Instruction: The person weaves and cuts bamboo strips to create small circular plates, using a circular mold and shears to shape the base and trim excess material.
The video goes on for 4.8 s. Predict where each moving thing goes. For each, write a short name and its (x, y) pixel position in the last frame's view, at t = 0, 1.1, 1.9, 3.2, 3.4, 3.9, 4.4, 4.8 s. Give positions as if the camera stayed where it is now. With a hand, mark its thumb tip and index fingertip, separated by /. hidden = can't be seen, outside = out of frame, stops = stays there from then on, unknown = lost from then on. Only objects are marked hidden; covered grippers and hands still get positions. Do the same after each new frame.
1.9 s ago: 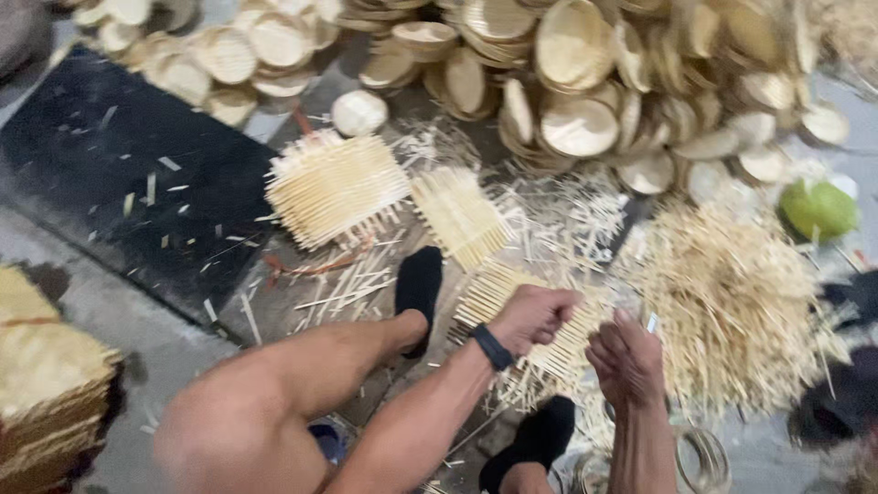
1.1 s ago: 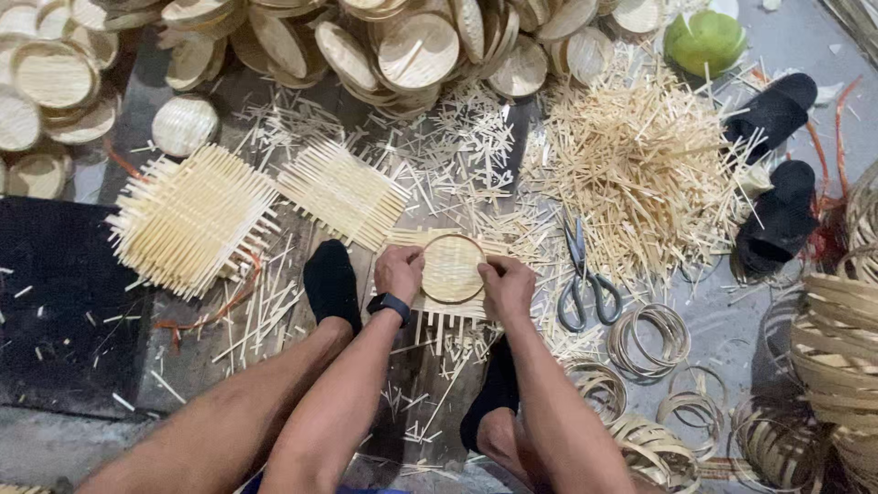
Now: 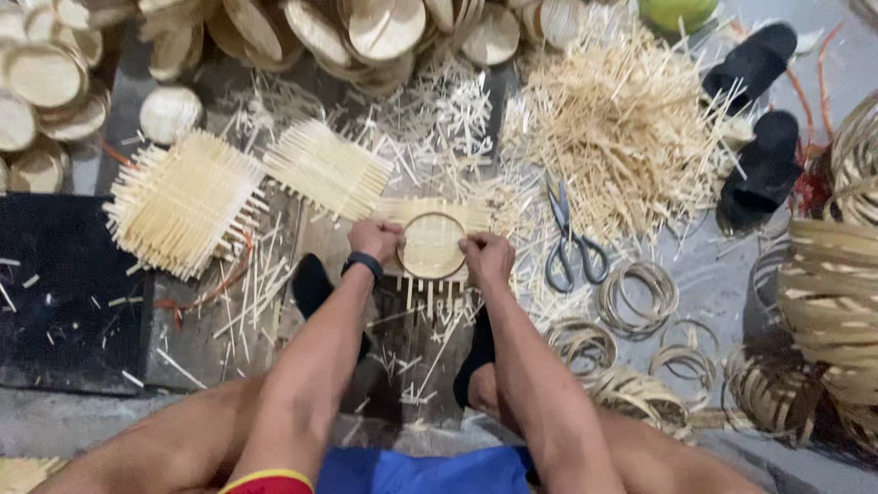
woven bamboo mat: (434, 247) (434, 247) (432, 245) (447, 240) (449, 215) (443, 221) stops
thin bamboo ring: (434, 246) (432, 242) (434, 251) (444, 226) (446, 220) (440, 228) (447, 231) (448, 237)
round wooden mold with handle: hidden hidden hidden (439, 243) (447, 219) (440, 228) (447, 232) (450, 238)
metal shears: (569, 240) (569, 240) (569, 240) (550, 258) (544, 273) (514, 304) (503, 260) (512, 254)
left hand: (401, 236)/(398, 232) (402, 229)/(397, 228) (443, 220)/(432, 227) (444, 264)/(452, 233) (445, 244)/(454, 215) (455, 241)/(433, 216) (459, 246)/(443, 222) (455, 252)/(454, 221)
right hand: (463, 243)/(471, 238) (460, 245)/(463, 243) (462, 255)/(460, 258) (548, 291)/(569, 274) (540, 301)/(544, 289) (504, 319)/(520, 313) (505, 275)/(531, 271) (517, 268)/(537, 259)

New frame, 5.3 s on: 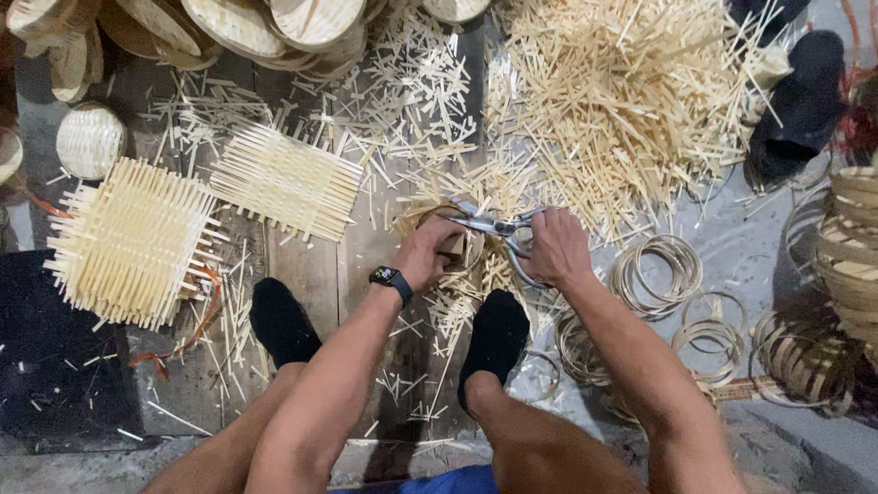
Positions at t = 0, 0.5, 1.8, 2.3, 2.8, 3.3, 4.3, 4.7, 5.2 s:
woven bamboo mat: (442, 233) (437, 225) (450, 253) (449, 257) (447, 262) (443, 264) (433, 244) outside hidden
thin bamboo ring: (446, 239) hidden (448, 255) (449, 255) (447, 261) (443, 263) (433, 244) outside hidden
round wooden mold with handle: (446, 243) (436, 241) (446, 256) (448, 256) (447, 260) (443, 259) (445, 245) (480, 263) (453, 260)
metal shears: (499, 228) (501, 232) (496, 236) (565, 214) stops
left hand: (445, 259)/(461, 228) (443, 263)/(450, 231) (433, 269)/(455, 247) (452, 263)/(439, 229) (427, 243)/(418, 234) (420, 265)/(426, 271) (424, 221)/(427, 220) outside (443, 238)/(444, 246)
right hand: (519, 247)/(541, 227) (525, 247)/(543, 235) (527, 239)/(540, 226) (549, 260)/(588, 232) (477, 249)/(483, 250) (478, 271)/(476, 278) (465, 270)/(459, 266) (505, 268)/(489, 277) (498, 246)/(463, 251)

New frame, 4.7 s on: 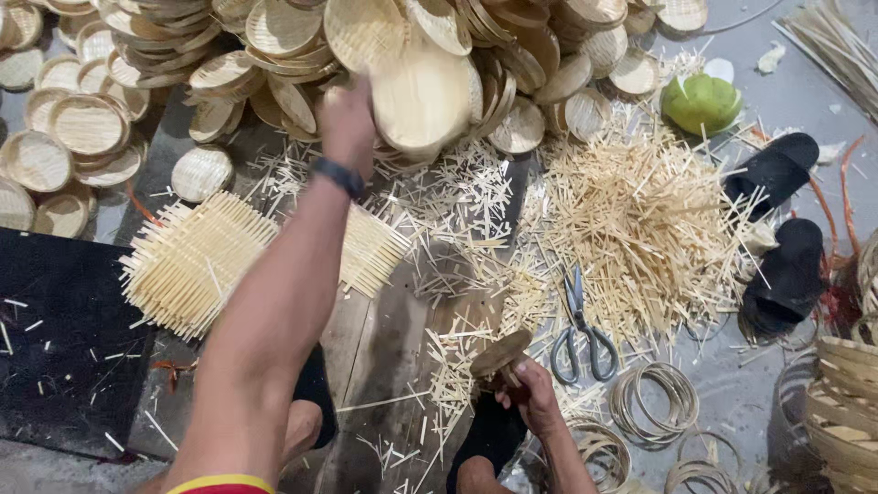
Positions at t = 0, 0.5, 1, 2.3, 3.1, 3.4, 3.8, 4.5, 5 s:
round wooden mold with handle: (501, 355) (477, 347) (458, 331) hidden hidden hidden hidden hidden hidden
woven bamboo mat: (368, 250) (368, 250) (350, 238) (445, 322) (443, 322) (452, 324) (460, 318) stops
thin bamboo ring: hidden hidden hidden hidden hidden hidden (722, 478) (602, 426) (525, 430)
left hand: (360, 71)/(382, 81) (471, 326)/(469, 335) (347, 256)/(311, 251) (432, 356)/(431, 357) (440, 361)/(432, 351) (437, 363)/(434, 361) (483, 424)/(476, 428) (586, 377)/(593, 367) (502, 300)/(494, 363)
right hand: (523, 365)/(506, 372) (521, 344)/(487, 341) (482, 336)/(477, 335) (492, 324)/(490, 324) (477, 333)/(484, 325) (569, 353)/(581, 348) (694, 433)/(695, 441) (616, 387)/(623, 369) (514, 375)/(510, 362)

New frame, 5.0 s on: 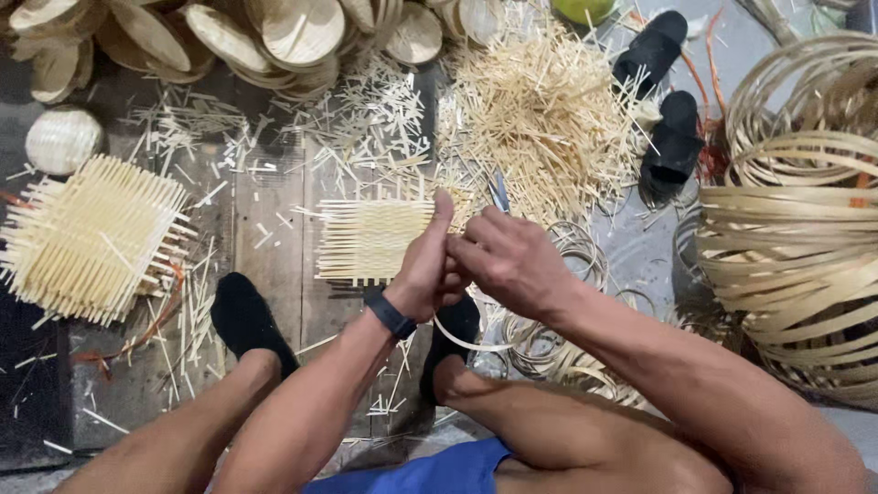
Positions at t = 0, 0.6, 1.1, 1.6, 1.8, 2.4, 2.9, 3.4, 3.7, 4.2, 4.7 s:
woven bamboo mat: (380, 240) (380, 240) (380, 240) (380, 240) (380, 240) (380, 240) (380, 240) (380, 240) (380, 240) (402, 238) (399, 239)
thin bamboo ring: (480, 305) (410, 230) (403, 247) (398, 238) (396, 242) (394, 240) (400, 244) (395, 247) (403, 236) stops
left hand: (435, 194)/(440, 256) (350, 195)/(376, 202) (376, 202)/(368, 224) (359, 216)/(356, 215) (364, 234)/(359, 224) (361, 239)/(355, 233) (370, 244)/(361, 234) (365, 246)/(357, 243) (369, 221)/(365, 216) (392, 205)/(395, 206) (392, 208)/(388, 218)
right hand: (460, 259)/(455, 246) (460, 196)/(432, 217) (439, 201)/(441, 236) (431, 227)/(431, 232) (427, 232)/(432, 227) (426, 230)/(431, 226) (428, 236)/(434, 231) (425, 239)/(428, 233) (405, 255)/(404, 273) (389, 277)/(387, 291) (414, 216)/(426, 237)

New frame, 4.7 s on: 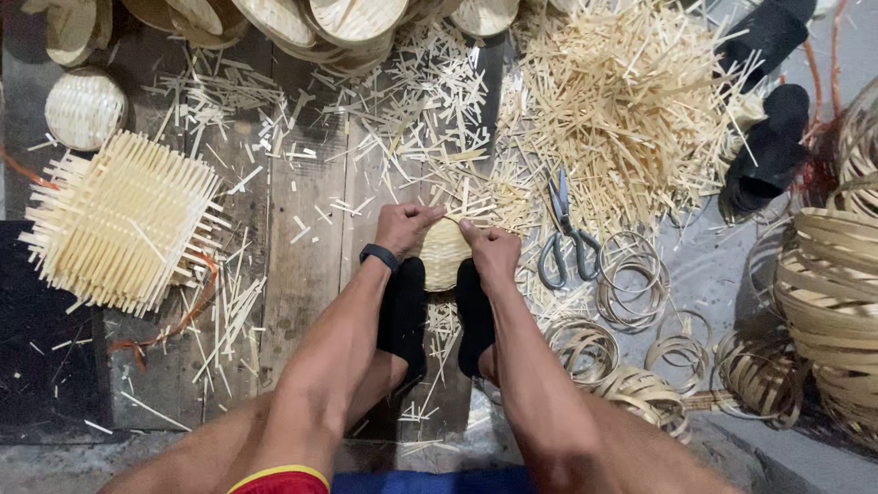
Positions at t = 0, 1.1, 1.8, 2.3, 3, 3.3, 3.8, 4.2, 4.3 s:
metal shears: (565, 229) (565, 229) (555, 239) (562, 271) (520, 271) (506, 254) stops
left hand: (438, 212)/(433, 221) (413, 222)/(402, 200) (433, 268)/(421, 243) (450, 266)/(457, 231) (441, 257)/(447, 228) (439, 265)/(454, 236) (453, 265)/(444, 235) (446, 265)/(447, 237) (446, 266)/(450, 239)
right hand: (463, 225)/(473, 249) (487, 194)/(496, 183) (551, 277)/(572, 257) (537, 298)/(547, 303) (510, 288)/(540, 281) (527, 270)/(540, 261) (526, 263)/(539, 250) (526, 265)/(541, 256) (513, 268)/(539, 253)

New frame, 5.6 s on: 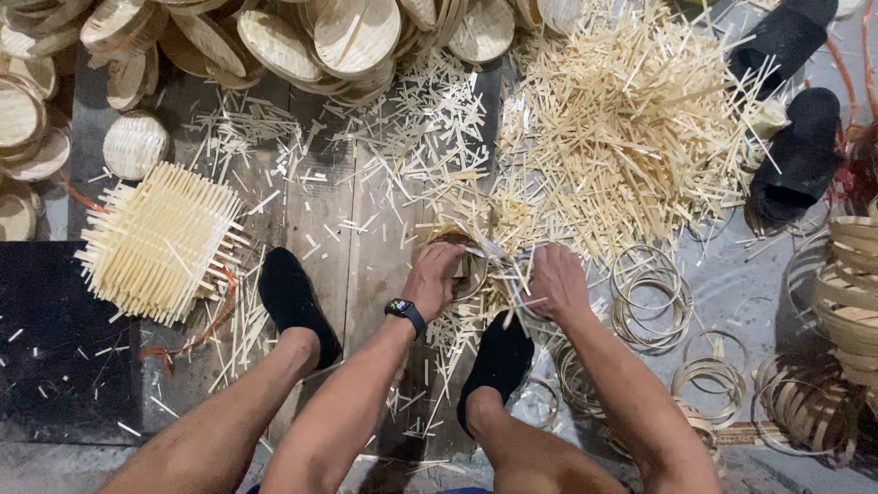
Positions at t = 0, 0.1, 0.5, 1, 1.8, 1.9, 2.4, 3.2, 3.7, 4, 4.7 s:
round wooden mold with handle: (451, 263) (447, 261) (448, 269) (447, 272) (446, 275) (444, 267) (449, 268) (460, 283) (459, 278) (457, 283) (476, 284)
metal shears: (508, 261) (508, 255) (504, 261) (510, 264) (557, 266) (576, 292) (592, 237) (553, 238) stops
woven bamboo mat: (453, 259) (449, 256) (449, 268) (447, 272) (446, 275) (444, 267) (450, 270) (458, 285) (457, 279) (455, 286) (446, 272)
thin bamboo ring: (453, 263) (449, 261) (449, 269) (447, 272) (446, 275) (444, 267) (450, 268) (458, 284) (457, 279) (455, 286) (446, 272)
left hand: (447, 270)/(461, 247) (449, 275)/(456, 245) (462, 281)/(457, 250) (458, 290)/(468, 262) (454, 292)/(465, 280) (458, 281)/(461, 263) (451, 263)/(437, 238) (442, 263)/(432, 258) (435, 291)/(436, 298) (432, 290)/(430, 292) (421, 239)/(424, 246)
right hand: (534, 279)/(545, 265) (531, 270)/(548, 268) (526, 280)/(547, 267) (540, 273)/(551, 267) (565, 288)/(577, 282) (570, 312)/(584, 321) (589, 247)/(602, 258) (484, 269)/(486, 271) (482, 287)/(485, 295) (486, 286)/(488, 289) (491, 294)/(481, 300)

